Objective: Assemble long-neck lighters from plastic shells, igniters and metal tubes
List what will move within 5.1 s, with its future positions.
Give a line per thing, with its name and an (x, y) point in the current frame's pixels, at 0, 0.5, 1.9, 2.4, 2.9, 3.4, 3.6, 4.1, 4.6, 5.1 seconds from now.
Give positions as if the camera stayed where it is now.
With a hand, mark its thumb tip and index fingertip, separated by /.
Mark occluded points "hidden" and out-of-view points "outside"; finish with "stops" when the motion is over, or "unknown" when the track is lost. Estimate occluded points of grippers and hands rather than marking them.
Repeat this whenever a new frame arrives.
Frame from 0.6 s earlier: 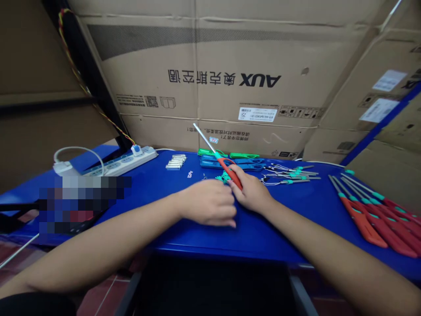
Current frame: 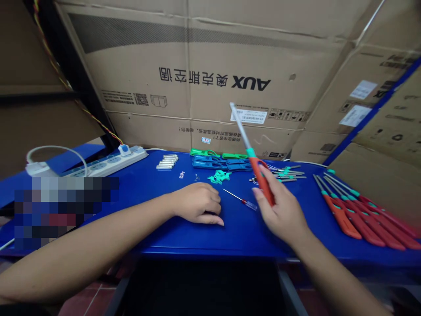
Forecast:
orange long-neck lighter: (255, 162) hidden hidden hidden (315, 196) stops
blue plastic lighter shell half: hidden hidden (211, 161) (226, 219) stops
metal tube with green collar and wired igniter: hidden (280, 180) (280, 180) (278, 185) (255, 198) (254, 202) (254, 208) (236, 214) (224, 204) (239, 216)
left hand: (224, 225)/(215, 218) (222, 218)/(217, 214) (203, 167)/(202, 168) (209, 220)/(208, 214) (214, 213)/(222, 201) (219, 215)/(219, 214) (220, 205)/(219, 205) (224, 204)/(224, 203) (222, 203)/(221, 202) (223, 201)/(224, 199)

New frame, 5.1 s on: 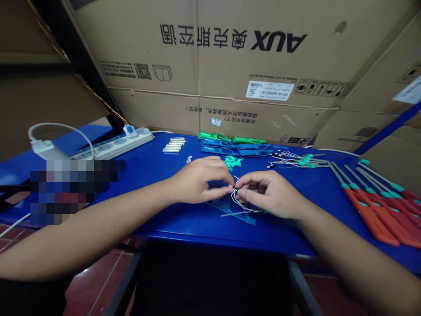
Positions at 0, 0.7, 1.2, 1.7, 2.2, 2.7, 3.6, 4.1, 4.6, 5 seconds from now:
metal tube with green collar and wired igniter: (255, 211) (254, 191) (242, 186) (245, 185) (248, 185) (273, 206) (247, 184) (238, 184) (246, 186) (248, 187)
left hand: (233, 190)/(234, 188) (221, 208)/(228, 196) (233, 189)/(232, 188) (234, 190)/(232, 187) (235, 193)/(234, 187) (235, 185)/(233, 183) (231, 174)/(229, 179) (235, 176)/(230, 182) stops
right hand: (236, 194)/(233, 191) (241, 193)/(238, 191) (245, 189)/(240, 185) (240, 186)/(230, 185) (240, 184)/(234, 184) (241, 183)/(232, 180) (234, 183)/(233, 186) (235, 182)/(233, 186) (239, 180)/(233, 182) (240, 181)/(235, 183)

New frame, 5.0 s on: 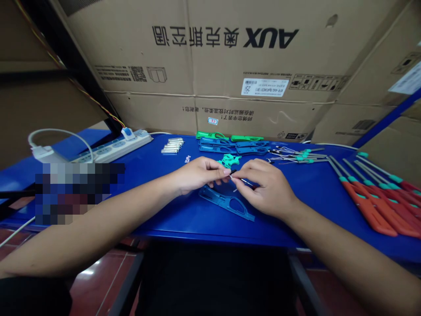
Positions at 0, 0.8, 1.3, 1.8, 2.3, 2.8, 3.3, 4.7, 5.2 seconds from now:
metal tube with green collar and wired igniter: (245, 183) (245, 186) (247, 184) (246, 184) (234, 179) (233, 179) (239, 184) (230, 185) (233, 191)
left hand: (233, 172)/(230, 180) (233, 179)/(229, 185) (232, 177)/(230, 182) (232, 179)/(229, 182) (232, 180)/(227, 179) (229, 182)/(230, 184) (228, 180)/(227, 187) (228, 196)/(230, 193) (229, 199)/(232, 198)
right hand: (236, 179)/(232, 180) (234, 183)/(232, 186) (235, 181)/(233, 183) (234, 182)/(231, 184) (233, 184)/(231, 186) (233, 184)/(233, 187) (233, 185)/(232, 184) (235, 188)/(232, 184) (237, 190)/(232, 193)

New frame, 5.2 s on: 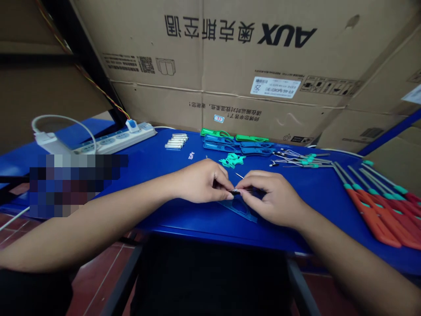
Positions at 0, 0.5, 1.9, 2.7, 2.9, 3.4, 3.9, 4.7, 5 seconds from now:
blue plastic lighter shell half: (234, 205) (234, 205) (234, 205) (226, 197) (226, 196) (228, 198) (229, 198) (235, 198) (234, 197)
metal tube with green collar and wired igniter: (238, 190) (238, 180) (252, 257) (244, 250) (244, 244) (243, 244) (245, 246) (250, 242) (269, 213)
left hand: (233, 198)/(236, 197) (239, 185)/(238, 183) (236, 204)/(234, 206) (217, 205)/(229, 194) (222, 207)/(230, 191) (223, 205)/(232, 194) stops
right hand: (242, 190)/(236, 193) (244, 185)/(241, 187) (251, 211)/(246, 204) (237, 193)/(229, 193) (237, 193)/(229, 193) (237, 195)/(229, 197) (239, 196)/(232, 192) (245, 239)/(238, 227) (263, 216)/(250, 213)

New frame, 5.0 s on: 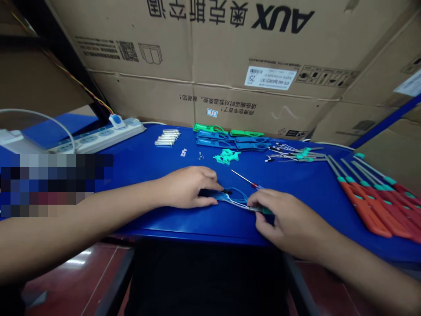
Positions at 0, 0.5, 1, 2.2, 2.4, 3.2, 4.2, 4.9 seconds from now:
metal tube with green collar and wired igniter: (265, 211) (256, 204) (262, 195) (235, 198) (232, 200) (231, 201) (233, 205) (239, 204)
left hand: (218, 204)/(228, 192) (218, 205)/(231, 198) (218, 205)/(231, 197) (218, 206)/(230, 199) (218, 206)/(228, 200) (219, 206)/(227, 203) (217, 207)/(224, 206) (218, 207)/(221, 204)
right hand: (259, 214)/(245, 211) (244, 202)/(239, 205) (247, 189)/(246, 193) (243, 199)/(241, 200) (243, 203)/(235, 201) (242, 202)/(232, 205) (245, 210)/(236, 211) (249, 209)/(240, 209)

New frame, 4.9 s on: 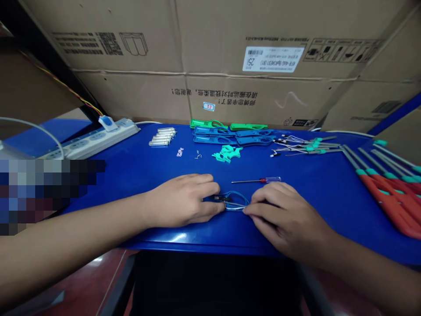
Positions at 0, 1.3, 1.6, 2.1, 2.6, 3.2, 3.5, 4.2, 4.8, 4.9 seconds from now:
blue plastic lighter shell half: (228, 202) (231, 199) (232, 199) (240, 201) (241, 202) (241, 199) (238, 199) (243, 200) (239, 199) (243, 202)
metal tube with green collar and wired igniter: (242, 208) (256, 203) stops
left hand: (218, 212)/(222, 208) (218, 209)/(227, 208) (224, 208)/(229, 205) (242, 209)/(251, 204) (241, 207)/(253, 203) (240, 205)/(251, 196) (233, 199)/(239, 201) (239, 203)/(240, 200) (240, 196)/(237, 197) (240, 201)/(242, 199)
right hand: (253, 213)/(243, 213) (261, 204)/(247, 199) (260, 203)/(248, 202) (260, 201)/(247, 202) (258, 199)/(247, 202) (259, 202)/(253, 205) (259, 203)/(251, 204) (259, 203)/(248, 203) stops

